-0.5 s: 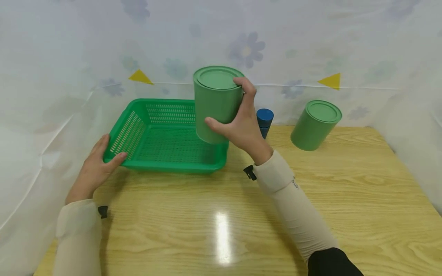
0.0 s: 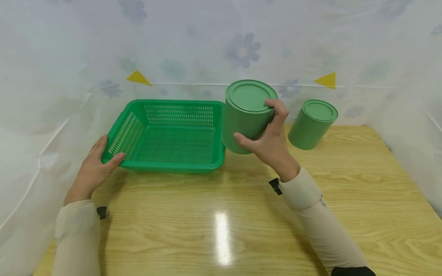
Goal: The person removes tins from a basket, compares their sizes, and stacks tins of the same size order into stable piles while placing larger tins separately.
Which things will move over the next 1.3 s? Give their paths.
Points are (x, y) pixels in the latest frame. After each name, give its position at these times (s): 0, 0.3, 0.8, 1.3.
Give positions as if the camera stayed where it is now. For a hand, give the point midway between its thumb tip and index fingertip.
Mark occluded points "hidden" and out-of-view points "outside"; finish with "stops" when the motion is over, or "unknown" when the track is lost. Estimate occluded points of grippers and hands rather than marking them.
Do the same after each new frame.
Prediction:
large green tin: (247, 117) (269, 123) (312, 138) (324, 150)
right hand: (252, 118) (274, 126) (319, 142) (334, 152)

